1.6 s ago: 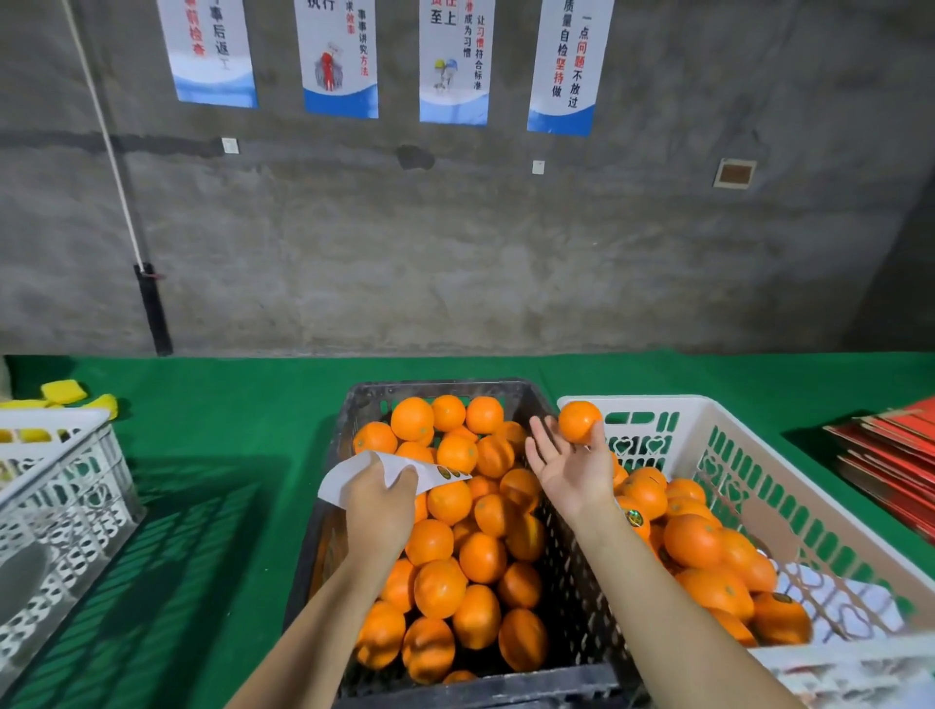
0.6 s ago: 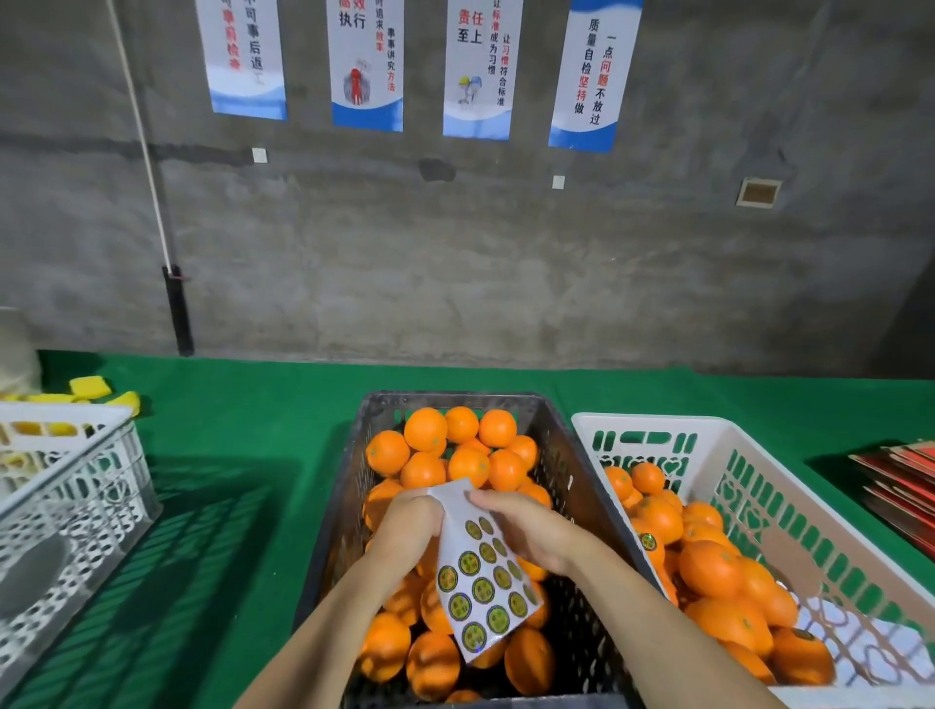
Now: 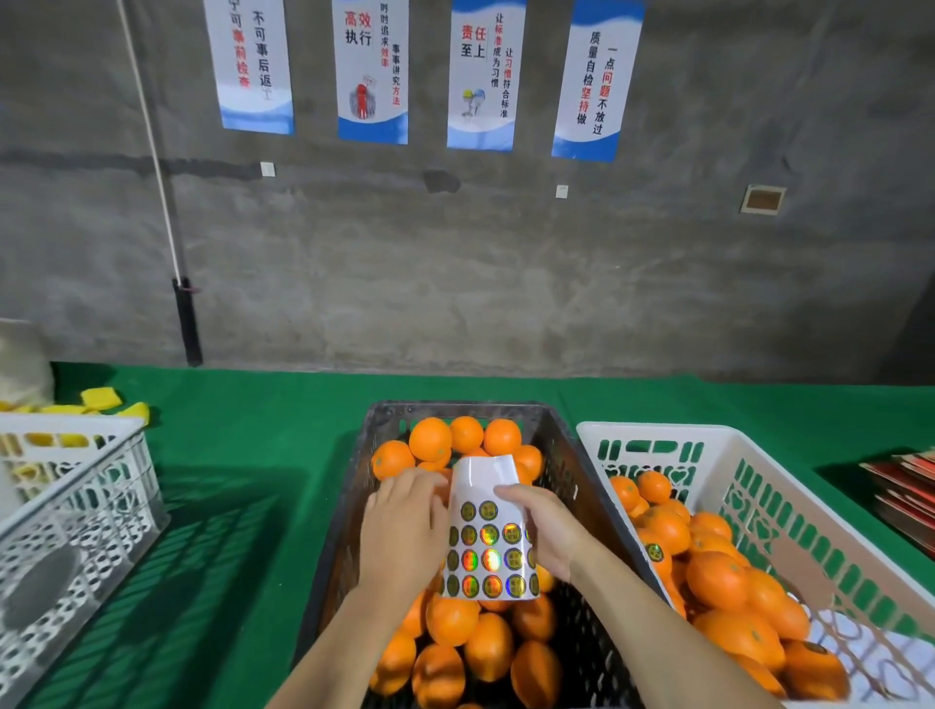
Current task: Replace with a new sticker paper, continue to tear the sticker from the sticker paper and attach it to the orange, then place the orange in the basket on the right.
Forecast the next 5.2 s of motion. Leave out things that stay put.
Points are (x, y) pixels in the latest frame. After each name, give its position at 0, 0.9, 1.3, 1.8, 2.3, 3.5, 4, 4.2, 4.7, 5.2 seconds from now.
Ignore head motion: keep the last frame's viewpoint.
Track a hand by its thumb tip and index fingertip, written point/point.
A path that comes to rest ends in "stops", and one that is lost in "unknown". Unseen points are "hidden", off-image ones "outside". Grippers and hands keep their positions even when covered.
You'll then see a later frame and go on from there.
white sticker sheet: (488, 532) (481, 528) (475, 545) (450, 631) (450, 638) (416, 681) (422, 665) (423, 665) (423, 651) (435, 542)
orange: (474, 475) (474, 475) (474, 475) (474, 475) (474, 475) (474, 475) (474, 475) (474, 475) (473, 478) (536, 423)
left hand: (436, 499)/(441, 486) (463, 555)/(463, 534) (455, 518)/(453, 526) (422, 511)/(423, 519) (451, 516)/(458, 528) (434, 550)/(411, 551) (444, 537)/(434, 531) (446, 544)/(434, 533) (444, 540)/(437, 534) (405, 519)/(423, 462)
right hand: (492, 494)/(479, 499) (488, 508)/(469, 511) (492, 509)/(494, 515) (446, 569)/(438, 524) (459, 528)/(458, 538) (484, 489)/(477, 491) (478, 476)/(489, 510) (477, 474)/(502, 497) (465, 494)/(493, 456) (539, 413)/(528, 434)

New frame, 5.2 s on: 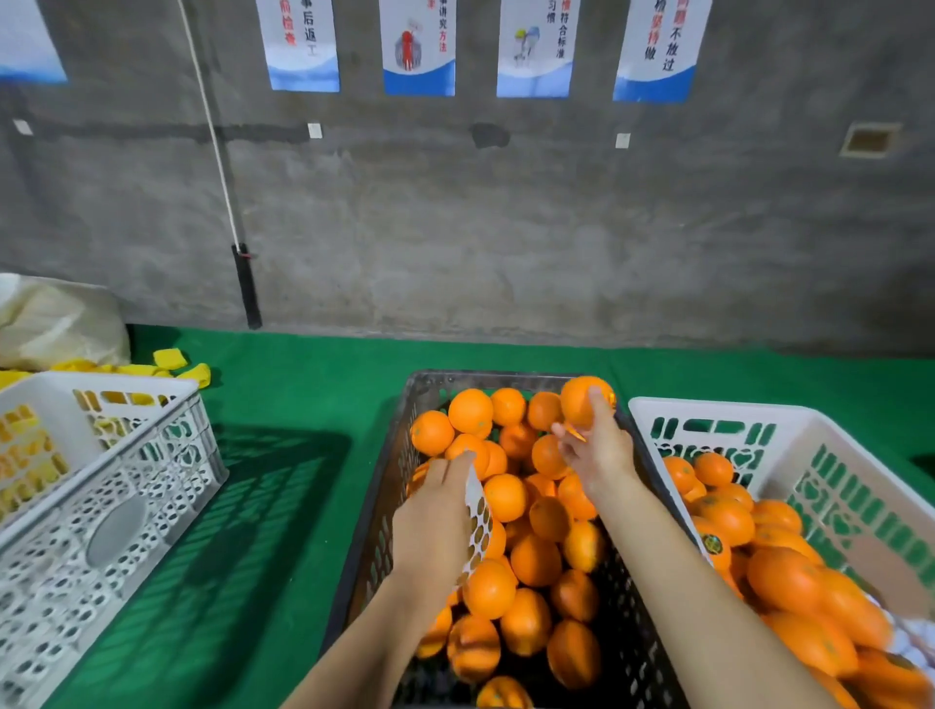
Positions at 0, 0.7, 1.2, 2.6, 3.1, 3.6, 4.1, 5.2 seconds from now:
white sticker sheet: (475, 520) (505, 519) (500, 507) (476, 512) (450, 491) (452, 495) (452, 495) (456, 465)
orange: (587, 401) (860, 571) stops
orange: (489, 588) (489, 588) (489, 588) (489, 588) (489, 588) (489, 588) (489, 588) (679, 430)
round green and gold sticker: hidden hidden hidden (490, 482) (495, 553) (489, 580) (491, 581) hidden
left hand: (444, 495)/(464, 438) (437, 496)/(449, 497) (484, 477)/(493, 470) (463, 474)/(466, 478) (429, 460)/(436, 467) (430, 465)/(436, 467) (429, 465)/(441, 477) (447, 452)/(443, 492)
right hand: (591, 390)/(578, 411) (600, 423)/(583, 446) (511, 465)/(532, 430) (497, 481)/(490, 495) (496, 553)/(507, 565) (499, 587)/(495, 590) (489, 584)/(509, 595) (689, 427)/(623, 415)

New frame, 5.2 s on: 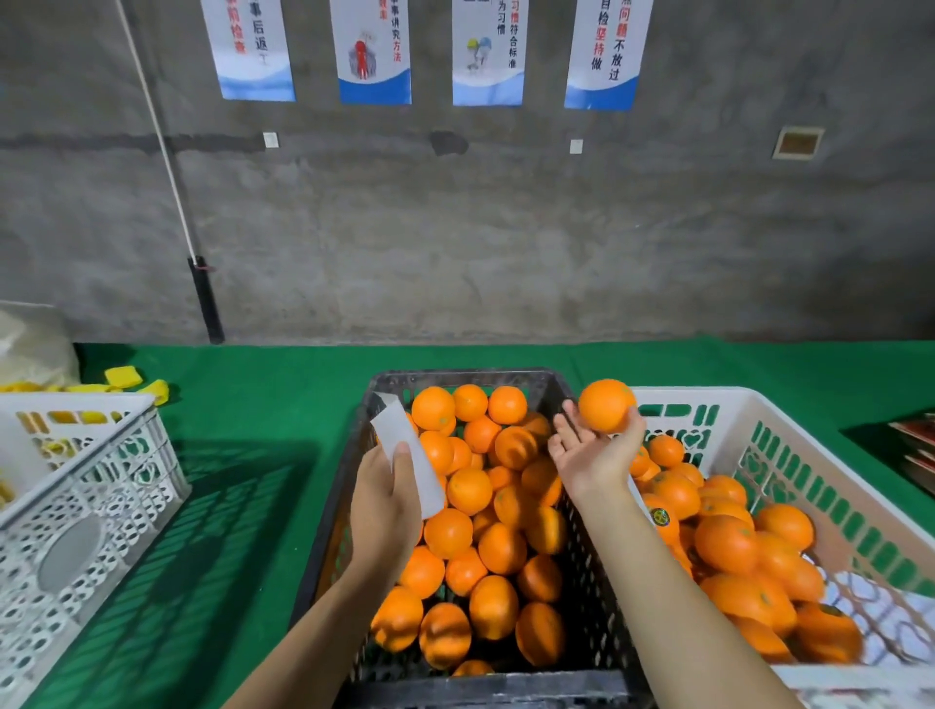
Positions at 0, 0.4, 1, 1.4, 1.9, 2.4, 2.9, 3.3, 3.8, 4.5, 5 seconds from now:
white sticker sheet: (411, 456) (412, 472) (447, 487) (463, 496) (441, 519) (441, 539) (453, 531) (457, 531) (454, 531) (418, 489) (441, 475)
orange: (606, 405) (706, 456) stops
left hand: (402, 444)/(399, 483) (387, 450)/(390, 445) (401, 476)/(396, 438) (432, 476)/(433, 488) (421, 478)/(443, 487) (434, 479)/(456, 472) (429, 483)/(439, 461) (437, 488)/(458, 483) (433, 493)/(454, 468) (389, 463)/(401, 471) (410, 455)/(401, 463)
right hand: (628, 407)/(570, 401) (596, 412)/(565, 421) (464, 453)/(459, 447) (461, 470)/(459, 459) (432, 476)/(435, 461) (439, 476)/(436, 457) (441, 471)/(438, 450) (453, 471)/(442, 454) (445, 473)/(439, 454) (488, 461)/(489, 472) (491, 471)/(496, 477)

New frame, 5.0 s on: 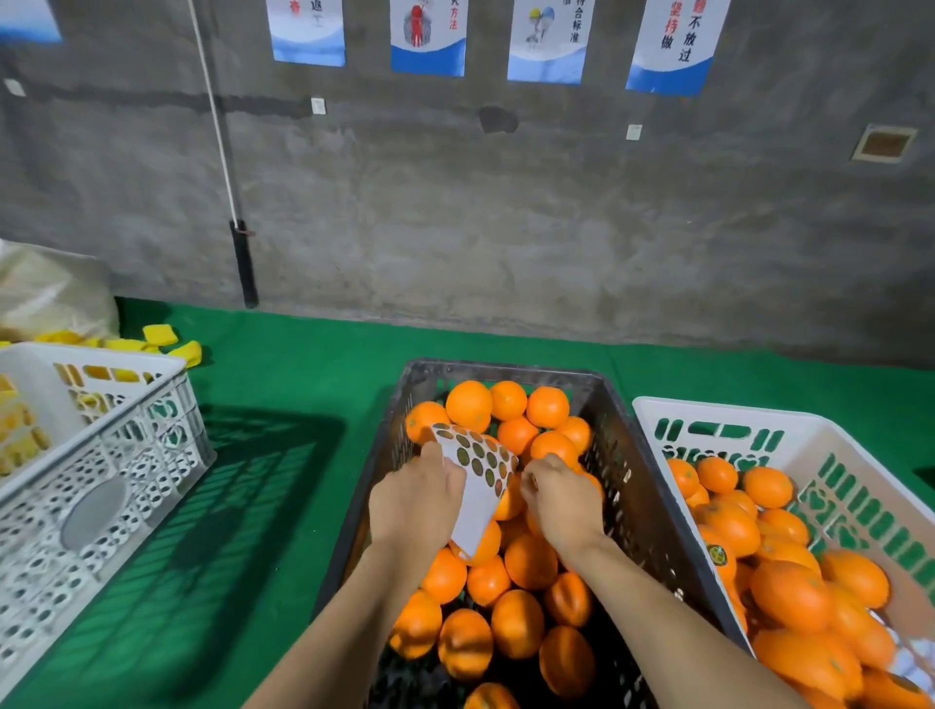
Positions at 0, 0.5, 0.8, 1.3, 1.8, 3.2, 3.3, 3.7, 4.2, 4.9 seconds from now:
white sticker sheet: (475, 482) (452, 439) (454, 441) (464, 454) (460, 446) (501, 501) stops
orange: (508, 497) (508, 497) (508, 497) (498, 491) (550, 442) hidden hidden hidden hidden hidden
round green and gold sticker: (516, 486) (505, 493) (508, 494) (508, 494) (571, 430) hidden hidden hidden hidden hidden
left hand: (443, 456)/(433, 464) (430, 432)/(421, 458) (435, 434)/(426, 460) (455, 455)/(444, 472) (457, 449)/(449, 470) (463, 497)/(475, 495) (454, 492)/(477, 494) (498, 487)/(495, 476) (492, 515)/(493, 498) (492, 495)/(491, 501)
right hand: (525, 480)/(530, 486) (508, 493)/(512, 502) (503, 507)/(508, 503) (487, 508)/(511, 476) (548, 426)/(562, 452) (503, 494)/(497, 497) (503, 500)/(494, 500) (515, 479)/(505, 481) (511, 482)/(499, 476) (508, 484)/(498, 485)

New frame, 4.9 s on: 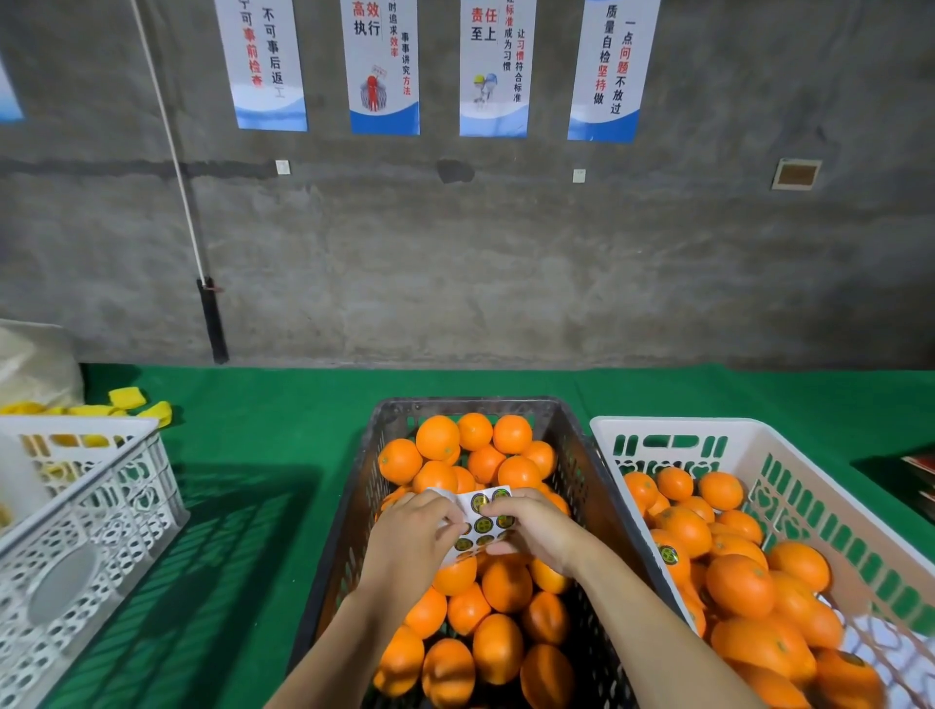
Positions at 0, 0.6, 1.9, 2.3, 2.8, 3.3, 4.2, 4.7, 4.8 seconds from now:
white sticker sheet: (475, 522) (515, 455) (527, 441) (530, 440) (517, 466) (466, 586) (458, 568) (451, 538) (449, 538)
orange: (520, 539) (520, 539) (520, 539) (520, 542) (492, 491) (454, 475) (621, 444) (734, 525) (734, 525)
round green and gold sticker: hidden (452, 549) hidden (519, 538) (474, 489) (437, 476) hidden hidden hidden
left hand: (462, 519)/(461, 525) (447, 539)/(447, 547) (509, 539)/(505, 546) (520, 566)/(515, 515) (501, 523)/(486, 474) (476, 485)/(444, 456) (449, 482)/(418, 516) (424, 471)/(446, 499) (424, 470)/(449, 498)
right hand: (476, 507)/(469, 510) (537, 453)/(526, 464) (560, 438)/(545, 445) (562, 439)/(547, 448) (540, 455)/(536, 470) (467, 521)/(471, 493) (640, 443)/(586, 440) (528, 451)/(526, 451) (465, 481)/(471, 476)

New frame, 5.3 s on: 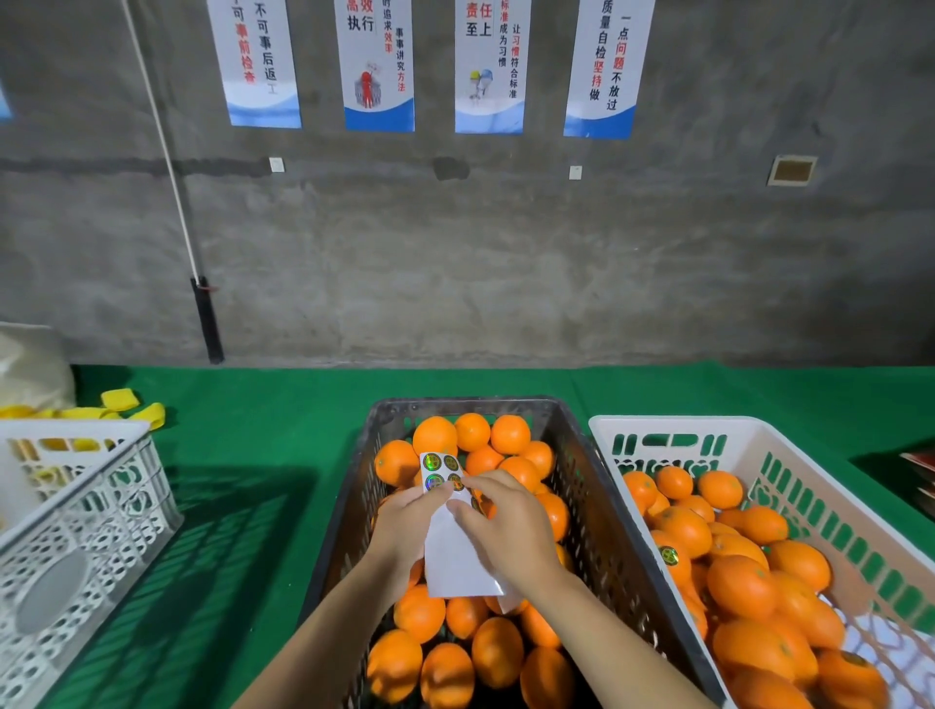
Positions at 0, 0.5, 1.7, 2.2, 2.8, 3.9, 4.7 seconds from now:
white sticker sheet: (454, 534) (446, 548) (452, 543) (435, 503) (438, 532) (442, 545) (441, 544)
orange: (507, 588) (507, 588) (507, 588) (507, 588) (507, 588) (504, 587) (638, 444)
round green and gold sticker: hidden (448, 494) (450, 487) (494, 543) (504, 586) (507, 590) (623, 444)
left hand: (451, 487)/(458, 494) (444, 496)/(434, 527) (440, 493)/(439, 522) (411, 485)/(414, 504) (407, 481)/(415, 506) (415, 487)/(421, 511) (412, 489)/(418, 518)
right hand: (452, 499)/(459, 471) (457, 505)/(447, 511) (466, 494)/(458, 522) (490, 536)/(500, 543) (506, 601)/(511, 598) (499, 604)/(512, 576) (616, 465)/(650, 425)

